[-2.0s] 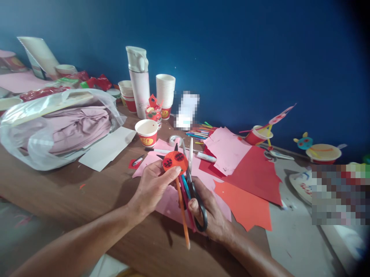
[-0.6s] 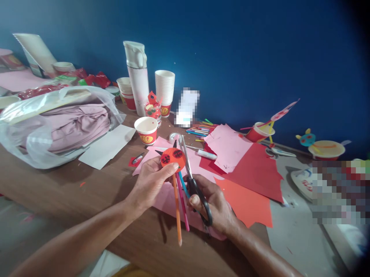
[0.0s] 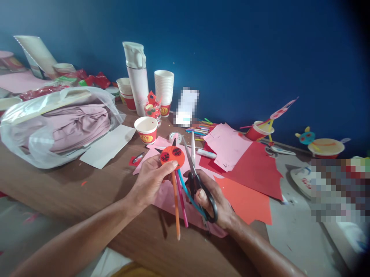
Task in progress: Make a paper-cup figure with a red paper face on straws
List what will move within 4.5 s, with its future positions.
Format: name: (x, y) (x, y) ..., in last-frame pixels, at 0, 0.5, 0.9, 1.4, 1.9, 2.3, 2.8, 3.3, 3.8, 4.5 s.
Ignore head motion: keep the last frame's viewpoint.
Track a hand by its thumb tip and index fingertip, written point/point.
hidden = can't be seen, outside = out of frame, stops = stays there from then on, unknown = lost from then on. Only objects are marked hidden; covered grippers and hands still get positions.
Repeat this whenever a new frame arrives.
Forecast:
red paper face on straws: (172, 158) (179, 164) (183, 169) (188, 172) (190, 173) (190, 180) (193, 189) (191, 197) (182, 158) (196, 171)
black-handled scissors: (195, 176) (210, 162) (209, 165) (208, 167) (209, 168) (205, 172) (205, 175) (204, 182) (268, 149) (224, 161)
left hand: (179, 162)/(176, 164) (185, 168)/(184, 171) (190, 173)/(190, 175) (195, 178)/(190, 182) (196, 179)/(192, 184) (185, 166)/(189, 177) (200, 178)/(199, 184) (197, 190)/(199, 195) (182, 149)/(179, 150) (194, 169)/(194, 171)
right hand: (196, 191)/(187, 180) (198, 176)/(200, 162) (195, 181)/(198, 164) (194, 183)/(197, 168) (194, 181)/(198, 169) (195, 190)/(197, 173) (202, 198)/(196, 173) (202, 200)/(199, 175) (257, 152)/(252, 145) (211, 167)/(213, 162)

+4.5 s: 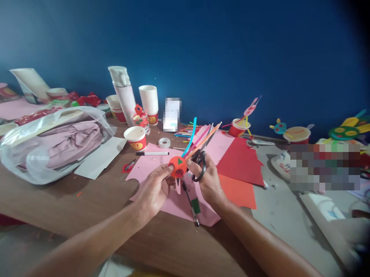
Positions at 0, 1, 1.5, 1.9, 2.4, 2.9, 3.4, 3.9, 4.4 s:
red paper face on straws: (178, 167) (175, 175) (151, 157) (152, 157) (157, 161) (160, 162) stops
black-handled scissors: (200, 155) (197, 156) (178, 172) (175, 179) (176, 178) stops
left hand: (176, 165)/(177, 167) (178, 170)/(178, 169) (153, 152)/(154, 151) (153, 151)/(153, 151) (159, 155)/(158, 154) (161, 157)/(159, 156) stops
right hand: (189, 161)/(192, 157) (192, 161)/(190, 158) (180, 183)/(176, 180) (175, 193)/(170, 186) (176, 191)/(175, 189) (176, 188)/(176, 188) (176, 188)/(172, 184) (175, 188)/(173, 185) (176, 188)/(175, 185)

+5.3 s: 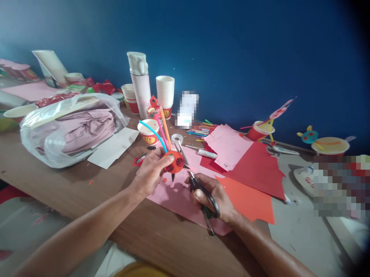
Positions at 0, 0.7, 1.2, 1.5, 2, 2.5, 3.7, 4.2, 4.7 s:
red paper face on straws: (175, 162) (174, 162) (174, 162) (173, 162) (173, 162) (171, 157) (167, 152) (167, 152) (183, 166)
black-handled scissors: (193, 178) (193, 179) (193, 179) (193, 179) (194, 179) hidden (216, 173) (219, 176) (237, 182)
left hand: (176, 156)/(176, 154) (175, 157)/(174, 155) (175, 157)/(174, 155) (175, 157)/(174, 156) (174, 156)/(174, 156) (172, 152)/(171, 150) (168, 148)/(167, 148) (167, 148)/(167, 149) (184, 161)/(185, 160)

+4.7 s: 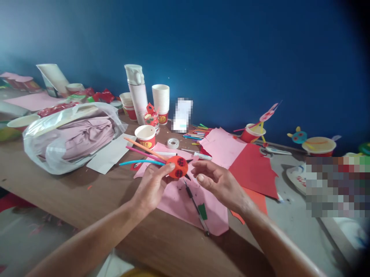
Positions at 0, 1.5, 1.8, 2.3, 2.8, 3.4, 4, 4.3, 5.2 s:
red paper face on straws: (176, 168) (206, 184) (201, 176) (184, 156) (183, 155) (184, 158) (182, 158) (182, 157) (190, 165)
left hand: (176, 163)/(178, 162) (196, 192)/(188, 201) (197, 191)/(191, 195) (188, 170)/(183, 175) (188, 169)/(182, 175) (189, 173)/(182, 176) (187, 171)/(180, 175) (186, 171)/(179, 175) (194, 181)/(191, 181)
right hand: (196, 175)/(192, 166) (210, 184)/(211, 188) (217, 162)/(209, 158) (192, 172)/(188, 177) (186, 184)/(188, 191) (185, 186)/(189, 195) (185, 185)/(188, 193) (184, 186)/(188, 193) (194, 171)/(190, 177)

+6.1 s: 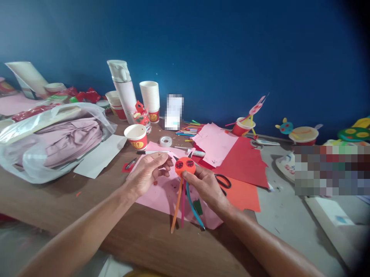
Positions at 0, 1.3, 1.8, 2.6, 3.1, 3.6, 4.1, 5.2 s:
red paper face on straws: (185, 168) (184, 168) (181, 169) (188, 176) (187, 176) (179, 166) (183, 166) (218, 140)
left hand: (168, 155)/(172, 162) (176, 163)/(182, 169) (183, 170)/(182, 172) (191, 176)/(190, 177) (191, 179)/(190, 179) (184, 170)/(183, 172) (185, 171)/(185, 174) unknown
right hand: (183, 172)/(179, 173) (183, 173)/(178, 174) (180, 176)/(177, 179) (199, 158)/(198, 166) (200, 157)/(196, 165) (181, 175)/(181, 177) (181, 175)/(179, 176) (215, 149)/(212, 152)

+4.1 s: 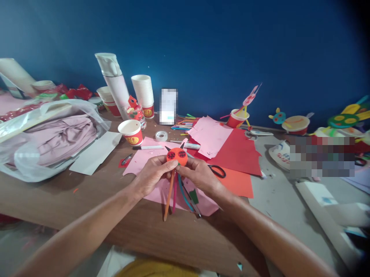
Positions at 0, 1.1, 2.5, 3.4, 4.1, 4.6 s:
red paper face on straws: (177, 158) (209, 130) (230, 132) (220, 135) (226, 137) (224, 134)
red and white paper cup: (131, 132) hidden (182, 194) (178, 193) (176, 185) (168, 183)
right hand: (176, 166)/(174, 168) (207, 139)/(204, 143) (216, 149)/(212, 143) (210, 149)/(209, 141) (210, 150)/(211, 143) (209, 144)/(209, 142)

